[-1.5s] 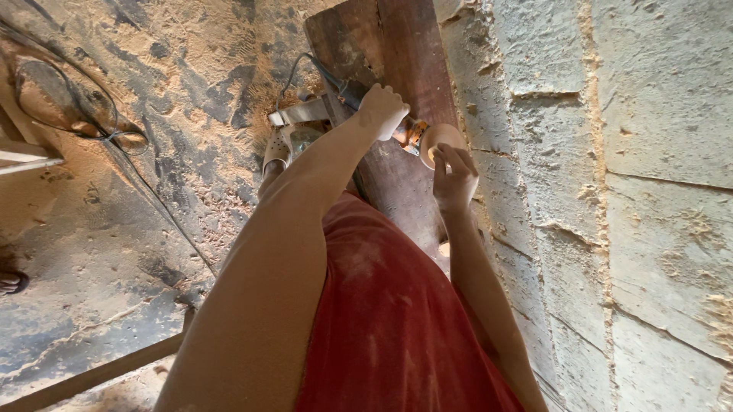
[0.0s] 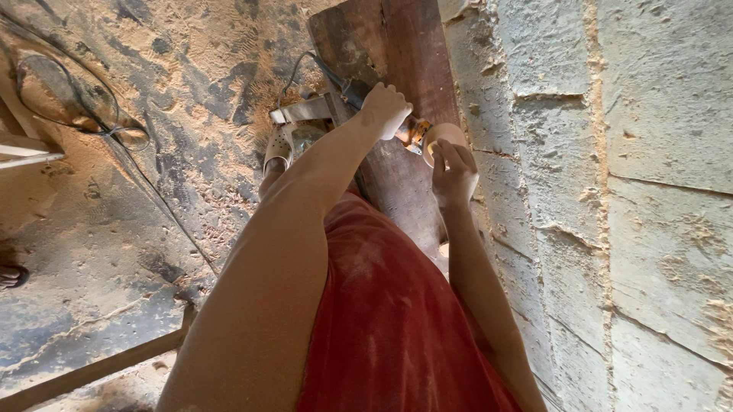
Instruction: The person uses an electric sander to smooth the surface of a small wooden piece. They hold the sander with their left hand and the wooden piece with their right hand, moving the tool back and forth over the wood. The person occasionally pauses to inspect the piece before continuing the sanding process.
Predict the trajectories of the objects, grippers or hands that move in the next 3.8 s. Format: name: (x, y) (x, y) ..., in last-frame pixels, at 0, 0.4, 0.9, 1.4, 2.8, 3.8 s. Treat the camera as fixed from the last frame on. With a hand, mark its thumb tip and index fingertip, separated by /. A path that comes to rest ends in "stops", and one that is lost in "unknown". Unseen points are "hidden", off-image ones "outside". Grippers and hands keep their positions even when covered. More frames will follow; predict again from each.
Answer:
orange and black electric disc sander: (405, 129) (404, 128) (403, 128) (404, 128) (406, 126) (407, 108)
small round wooden disc: (434, 149) (447, 155) (441, 157) (434, 152) (460, 161) (476, 189)
left hand: (390, 132)/(397, 115) (391, 132)/(398, 114) (391, 134)/(398, 114) (388, 132)/(397, 114) (390, 128)/(400, 111) (393, 109)/(404, 96)
right hand: (438, 148)/(439, 143) (446, 151)/(450, 144) (444, 152)/(444, 146) (437, 150)/(435, 147) (462, 170)/(469, 147) (470, 205)/(494, 179)

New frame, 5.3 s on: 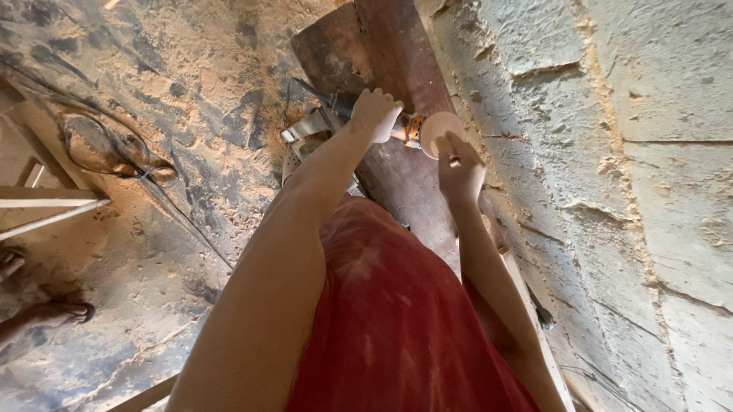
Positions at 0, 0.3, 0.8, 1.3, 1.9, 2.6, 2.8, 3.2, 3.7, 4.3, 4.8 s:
orange and black electric disc sander: (399, 125) (400, 124) (399, 124) (401, 125) (404, 127) (401, 126) (401, 126) (401, 125) (405, 126) (394, 119) (414, 136)
small round wooden disc: (443, 145) (456, 151) (455, 150) (443, 150) (434, 141) (449, 158) (452, 161) (438, 148) (443, 147) (396, 158) (131, 75)
left hand: (384, 131)/(392, 113) (385, 130)/(393, 113) (387, 132)/(392, 113) (385, 132)/(394, 114) (389, 130)/(397, 116) (386, 131)/(395, 114) (388, 132)/(395, 114) (388, 129)/(395, 113) (388, 130)/(399, 114) (402, 122)/(394, 119) (401, 144)/(400, 136)
right hand: (445, 143)/(447, 133) (455, 172)/(460, 135) (459, 168)/(461, 135) (445, 147)/(448, 145) (433, 141)/(448, 133) (451, 164)/(451, 145) (456, 169)/(456, 147) (442, 147)/(446, 141) (446, 145)/(447, 139) (387, 151)/(385, 145) (189, 91)/(178, 73)

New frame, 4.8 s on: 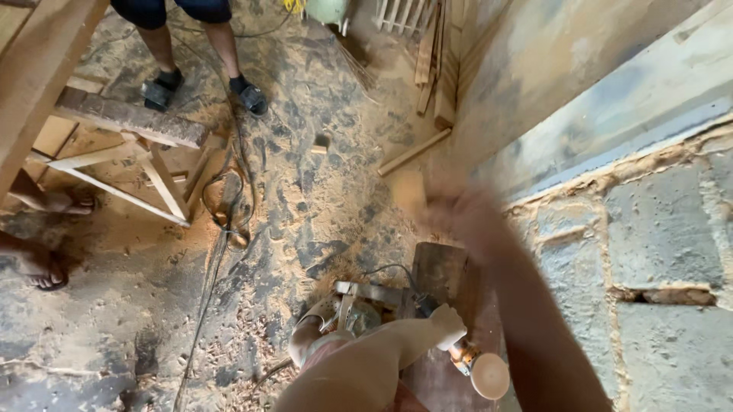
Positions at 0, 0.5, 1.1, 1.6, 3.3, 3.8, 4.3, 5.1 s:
orange and black electric disc sander: (458, 346) (469, 349) (473, 339) (480, 360) hidden hidden hidden outside
left hand: (444, 342)/(447, 336) (459, 349)/(461, 341) (468, 332)/(477, 323) (468, 358)/(484, 350) unknown
right hand: (429, 220)/(426, 208) (522, 331)/(499, 293) outside outside outside outside outside (408, 396)/(415, 392)

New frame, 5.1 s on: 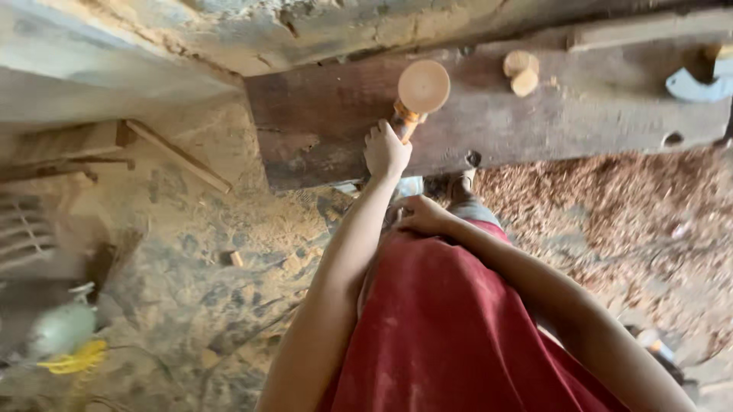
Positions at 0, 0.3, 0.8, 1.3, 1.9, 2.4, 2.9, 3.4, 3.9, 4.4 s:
orange and black electric disc sander: (401, 129) (399, 129) (389, 123) (378, 141) (380, 143) (379, 140) (385, 141) (394, 138) (401, 137) (403, 141)
small round wooden disc: hidden hidden hidden hidden (391, 224) (387, 218) (396, 217) (425, 192) (454, 168) (483, 143)
left hand: (404, 141)/(387, 128) (410, 143)/(386, 129) (404, 137)/(379, 131) (397, 149)/(368, 140) (397, 152)/(369, 145) (395, 151)/(368, 145) (400, 153)/(375, 146) (408, 151)/(383, 144) (414, 149)/(391, 142) (413, 155)/(391, 145)
right hand: (400, 226)/(394, 215) (392, 234)/(384, 192) (370, 233)/(367, 205) (361, 239)/(365, 194) (381, 211)/(378, 213) (384, 204)/(379, 210) (390, 201)/(389, 208) (396, 207)/(402, 218) (424, 183)/(423, 193) (484, 142)/(489, 133)

